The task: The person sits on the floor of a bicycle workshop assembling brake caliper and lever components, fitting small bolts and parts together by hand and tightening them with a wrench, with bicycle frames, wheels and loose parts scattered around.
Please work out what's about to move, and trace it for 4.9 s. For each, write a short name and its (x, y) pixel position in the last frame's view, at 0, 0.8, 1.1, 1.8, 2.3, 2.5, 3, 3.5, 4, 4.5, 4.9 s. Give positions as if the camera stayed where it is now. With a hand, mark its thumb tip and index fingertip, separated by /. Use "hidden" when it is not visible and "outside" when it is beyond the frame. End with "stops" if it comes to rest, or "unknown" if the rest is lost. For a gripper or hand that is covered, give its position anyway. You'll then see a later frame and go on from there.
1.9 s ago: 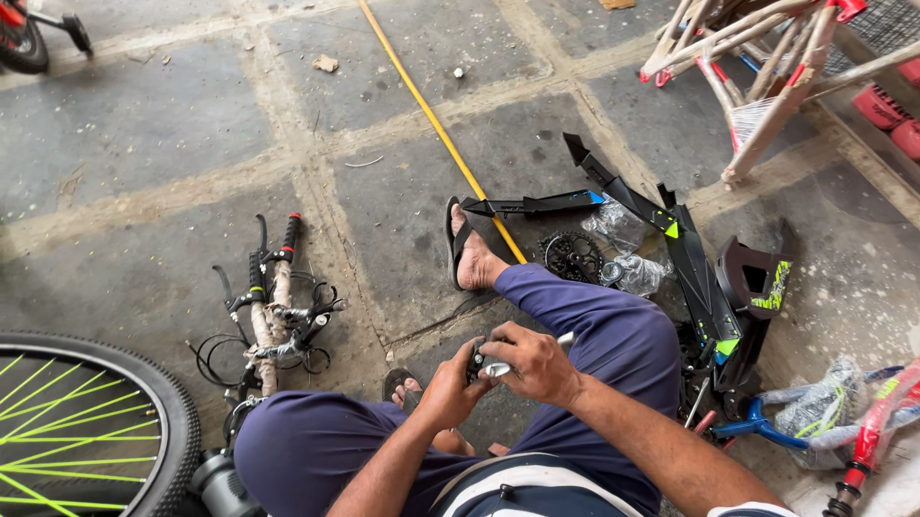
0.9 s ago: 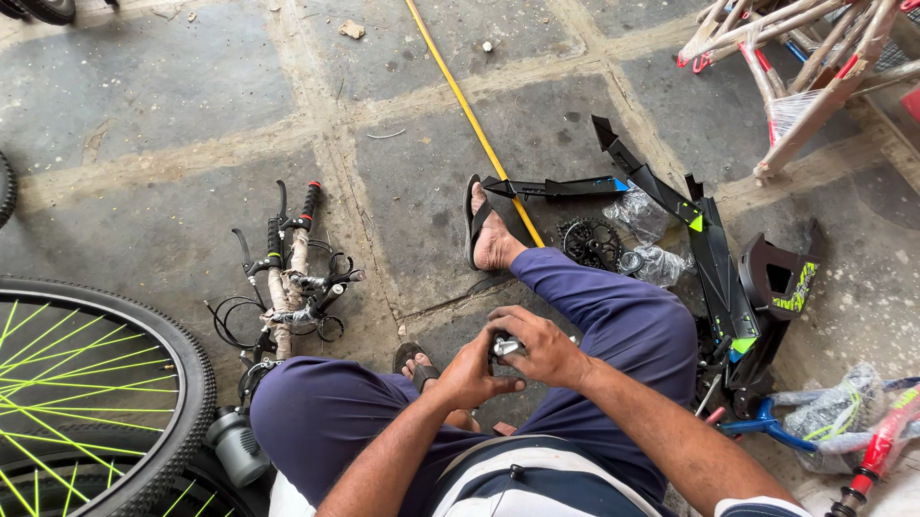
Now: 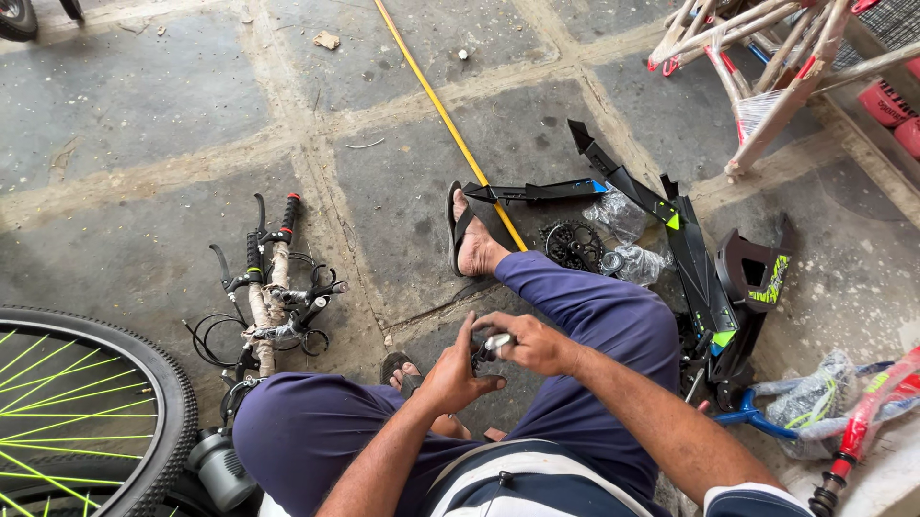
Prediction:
black brake caliper: (480, 352) (471, 357) (471, 367) (463, 347) (453, 348) (450, 349) (456, 351) (466, 349) (468, 345) (468, 344) (461, 331)
silver L-shaped socket wrench: (502, 342) (507, 322) (495, 346) (500, 340) (492, 344) (485, 348) (488, 348) (490, 343) stops
left hand: (503, 386)/(467, 306) (454, 319)/(490, 346) (450, 321)/(490, 335) (443, 322)/(461, 322) (434, 319)/(452, 320) (439, 322)/(453, 321) (436, 325)/(448, 324) (441, 326)/(452, 326) stops
right hand: (501, 352)/(475, 329) (481, 331)/(478, 314) (474, 347)/(467, 332) (472, 334)/(482, 323) (464, 359)/(465, 349) (461, 362)/(463, 354) (467, 358)/(467, 351) (471, 345)/(476, 347) (471, 345)/(485, 348) (473, 345)/(480, 346) (470, 341)/(489, 349)

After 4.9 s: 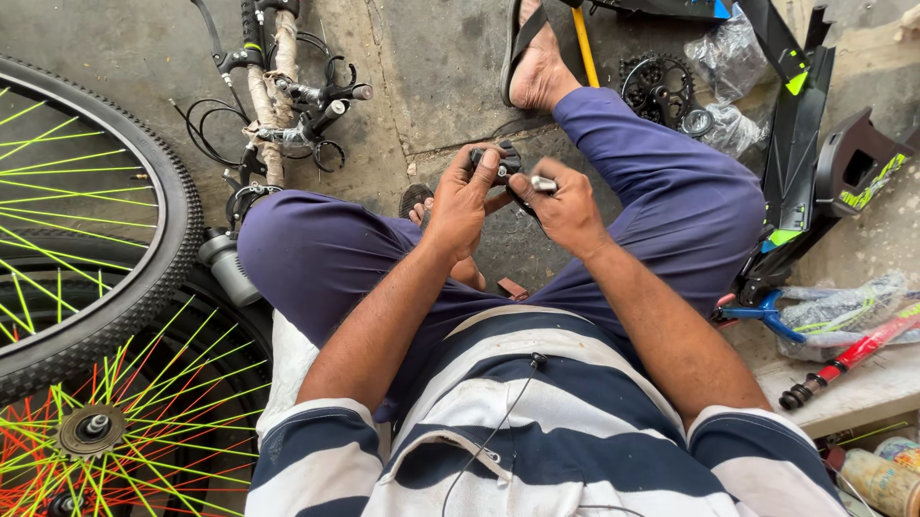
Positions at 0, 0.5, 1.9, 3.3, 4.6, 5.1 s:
black brake caliper: (506, 167) (502, 192) (486, 170) (474, 167) (493, 162) (515, 149)
silver L-shaped socket wrench: (543, 184) (535, 213) (522, 179) (559, 189) (648, 106) (651, 95)
left hand: (490, 155)/(501, 154) (484, 156)/(496, 153) (500, 168)/(504, 157) (503, 172)/(504, 162) (529, 159)/(527, 149) (516, 117)/(520, 126)
right hand: (515, 181)/(534, 194) (512, 207)/(515, 199) (516, 191)/(523, 198) (520, 195)/(528, 197) (547, 189)/(554, 181) (563, 184)/(568, 177)

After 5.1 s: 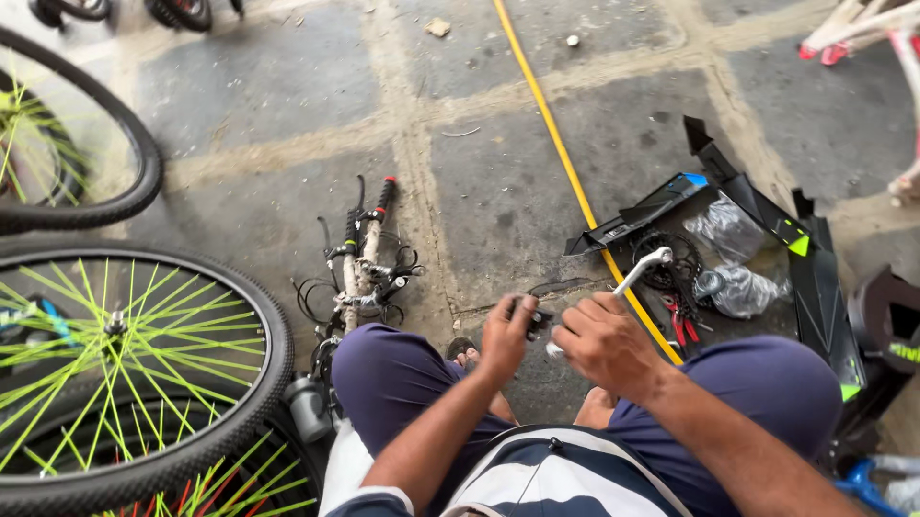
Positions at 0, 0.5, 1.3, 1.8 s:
silver L-shaped socket wrench: (627, 280) (600, 316) (578, 316) (555, 323)
left hand: (531, 296)/(537, 302) (471, 257)/(494, 258) (555, 332)/(531, 310) (554, 332)/(528, 302)
right hand: (569, 348)/(571, 342) (563, 315)/(556, 319) (575, 318)/(572, 309) (553, 329)/(556, 327)

